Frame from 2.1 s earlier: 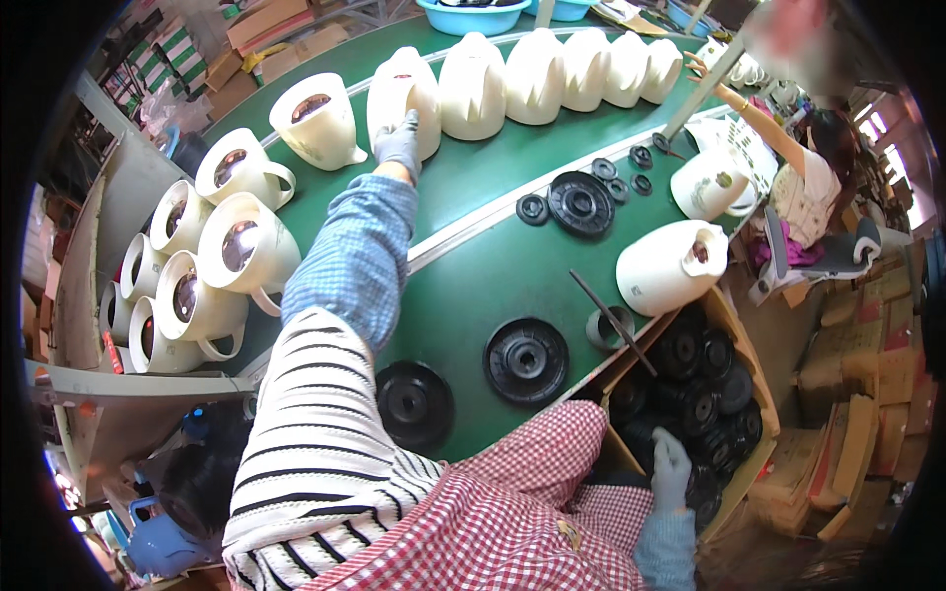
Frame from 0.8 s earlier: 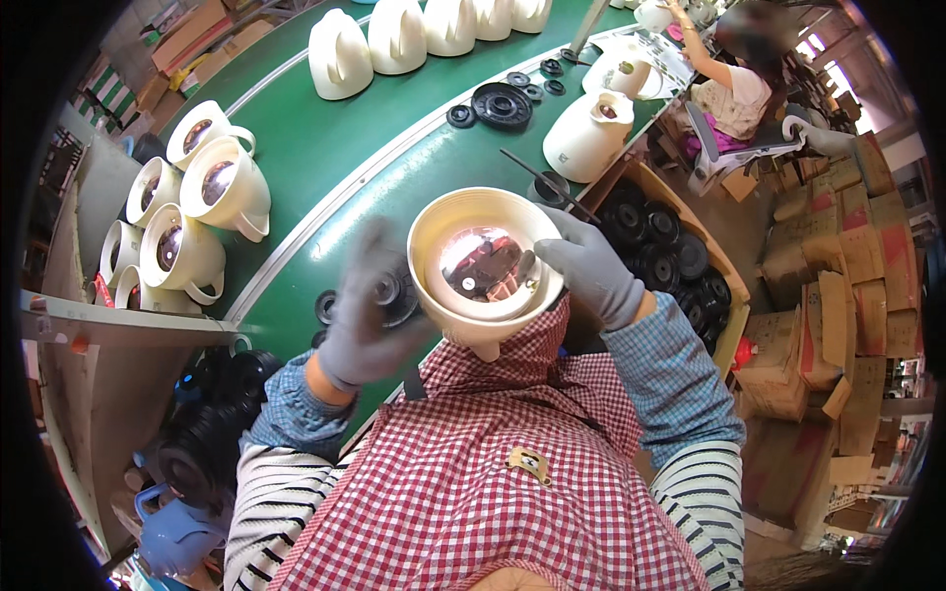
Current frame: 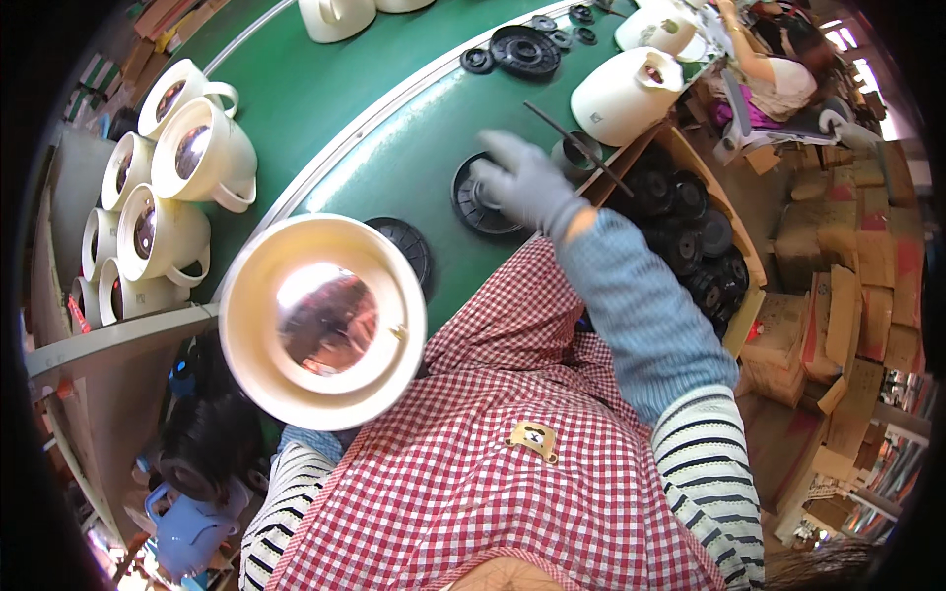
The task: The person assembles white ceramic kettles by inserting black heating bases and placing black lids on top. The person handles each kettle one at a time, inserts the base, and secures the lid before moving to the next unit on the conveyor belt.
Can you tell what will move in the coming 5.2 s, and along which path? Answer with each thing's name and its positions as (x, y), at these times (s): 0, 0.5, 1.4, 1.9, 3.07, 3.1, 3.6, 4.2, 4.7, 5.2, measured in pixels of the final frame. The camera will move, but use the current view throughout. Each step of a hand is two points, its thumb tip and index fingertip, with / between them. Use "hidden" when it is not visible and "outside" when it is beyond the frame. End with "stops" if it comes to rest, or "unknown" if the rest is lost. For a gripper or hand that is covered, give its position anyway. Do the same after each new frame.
white kettle: (324, 321) (266, 268) (534, 268) (554, 278) (602, 338) (601, 335) (602, 328) (610, 356) (613, 361) (616, 362)
black round base: (488, 194) (520, 203) (598, 434) (735, 382) (704, 391) (703, 386) (706, 390) (696, 415) hidden hidden
left hand: (338, 301)/(327, 246) (293, 283)/(275, 233) (526, 249)/(537, 211) (555, 252)/(564, 219) (553, 296)/(567, 266) (548, 294)/(563, 262) (537, 284)/(558, 256) (553, 308)/(579, 271) (561, 322)/(582, 280) (544, 308)/(570, 283)
right hand: (476, 174)/(481, 145) (548, 182)/(541, 170) (625, 443)/(538, 388) (731, 414)/(724, 316) (682, 412)/(689, 314) (694, 397)/(683, 303) (683, 389)/(681, 304) (661, 404)/(691, 338) (686, 364)/(656, 322) (662, 418)/(709, 355)

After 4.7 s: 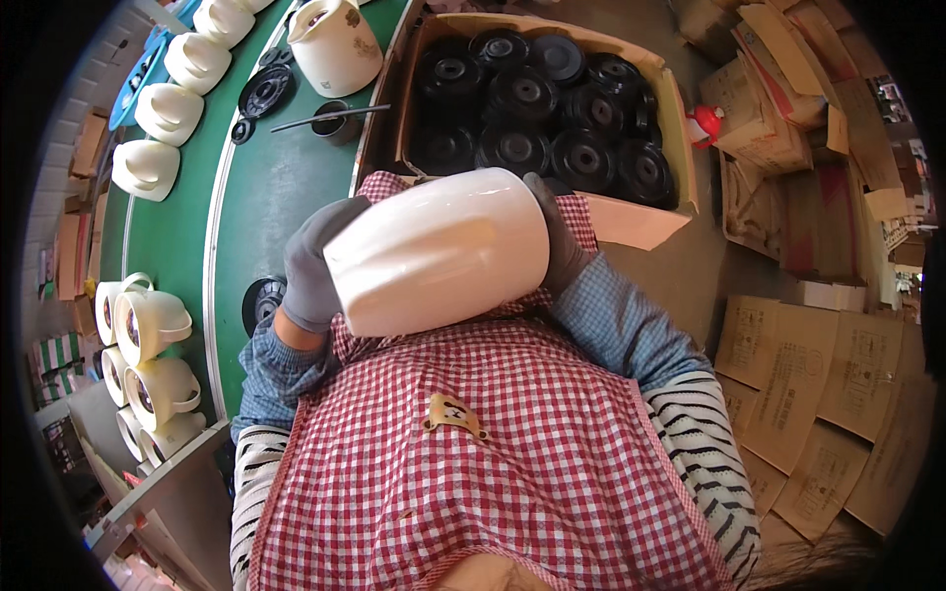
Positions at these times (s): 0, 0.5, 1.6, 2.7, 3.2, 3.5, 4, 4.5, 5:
white kettle: (439, 253) (417, 254) (455, 279) (460, 266) (459, 256) stops
metal T-handle socket wrench: (333, 120) (333, 120) (333, 120) (327, 128) (444, 196) (458, 218) (461, 202) (448, 207) (473, 226)
left hand: (373, 257)/(364, 211) (341, 260)/(359, 222) (452, 320)/(456, 287) (321, 127)/(317, 110) (395, 196)/(403, 187) (417, 221)/(427, 199) (471, 153)/(479, 139) (532, 331)/(510, 304) (405, 259)/(402, 254)
right hand: (528, 192)/(475, 182) (503, 271)/(513, 163) (472, 315)/(477, 285) (515, 229)/(498, 188) (493, 193)/(472, 170) (507, 230)/(490, 200) (421, 292)/(393, 192) (434, 153)/(395, 150) (501, 249)/(508, 212)

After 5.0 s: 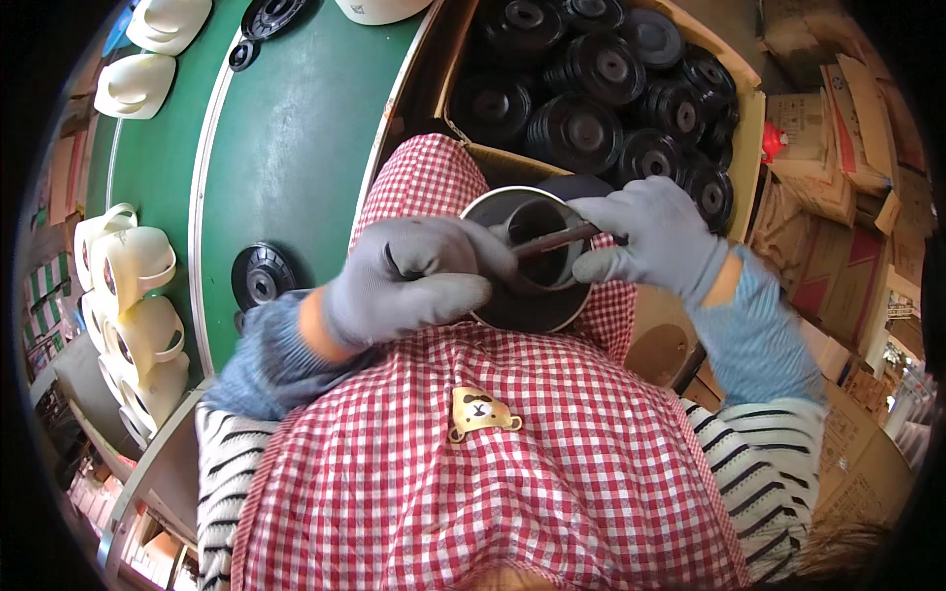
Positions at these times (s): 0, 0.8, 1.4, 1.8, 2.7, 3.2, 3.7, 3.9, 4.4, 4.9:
white kettle: (525, 266) (525, 266) (512, 241) (244, 86) (176, 66) stops
white kettle: (135, 264) (135, 264) (135, 264) (135, 264) (120, 253) (140, 265) (217, 339) (235, 396) (248, 431) (250, 339)
black round base: (526, 262) (513, 261) (519, 216) hidden hidden hidden hidden hidden hidden hidden
black round base: (265, 279) (265, 279) (265, 279) (265, 279) (265, 279) (265, 279) (280, 272) (285, 269) (298, 263) (437, 250)
metal T-handle socket wrench: (541, 244) (523, 237) (617, 120) (459, 68) (327, 90) (299, 102) stops
left hand: (466, 312)/(461, 301) (490, 187)/(487, 169) (491, 321)/(521, 313) (234, 155)/(232, 144) (148, 249)/(121, 254) (189, 312)/(158, 314) (284, 327)/(296, 271) (278, 334)/(291, 282) (250, 364)/(265, 320) (238, 346)/(257, 302)
right hand: (570, 291)/(579, 226) (571, 293)/(532, 203) (649, 162)/(646, 119) (492, 90)/(488, 49) (433, 126)/(418, 95) (137, 198)/(166, 136) (109, 351)/(98, 294) (161, 378)/(145, 356) (271, 238)/(280, 206) (389, 231)/(382, 202)

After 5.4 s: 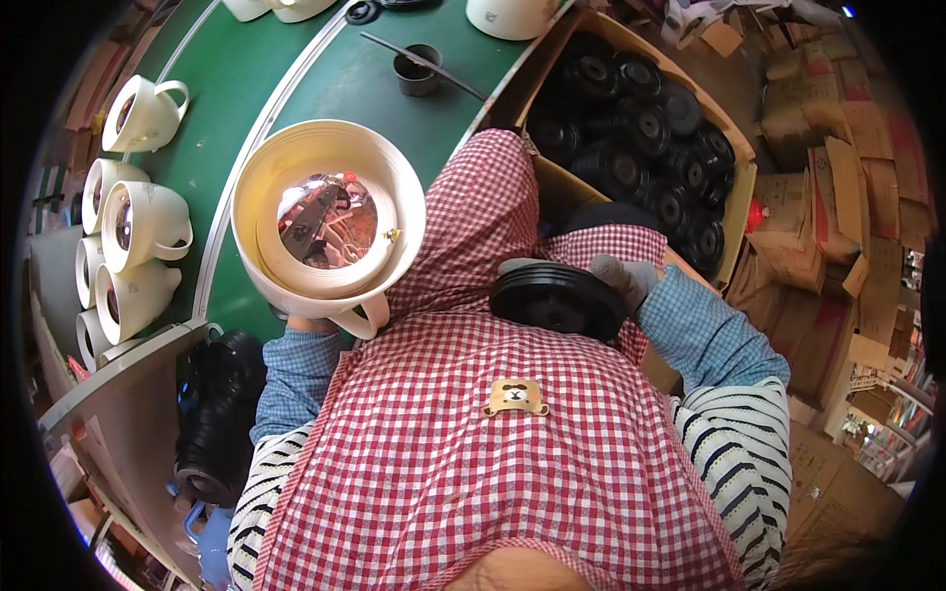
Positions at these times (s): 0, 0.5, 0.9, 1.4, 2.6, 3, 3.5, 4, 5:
white kettle: (328, 222) (410, 187) (470, 202) (518, 241) (588, 245) (597, 241) (593, 231) (608, 236) (586, 278)
black round base: (557, 301) (553, 322) (595, 212) (584, 226) (639, 222) (633, 231) (626, 241) hidden hidden
left hand: (300, 232)/(345, 203) (329, 187)/(388, 168) (359, 172)/(423, 164) (373, 163)/(455, 169) (405, 156)/(461, 145) (449, 193)/(468, 143) (406, 139)/(473, 150) (517, 179)/(526, 129) (556, 327)/(581, 285)
right hand: (584, 269)/(511, 263) (609, 353)/(496, 287) (662, 298)/(620, 136) (600, 317)/(607, 159) (647, 251)/(643, 163) (616, 241)/(626, 169) (608, 200)/(624, 149) (641, 194)/(606, 163) (578, 330)/(598, 289)

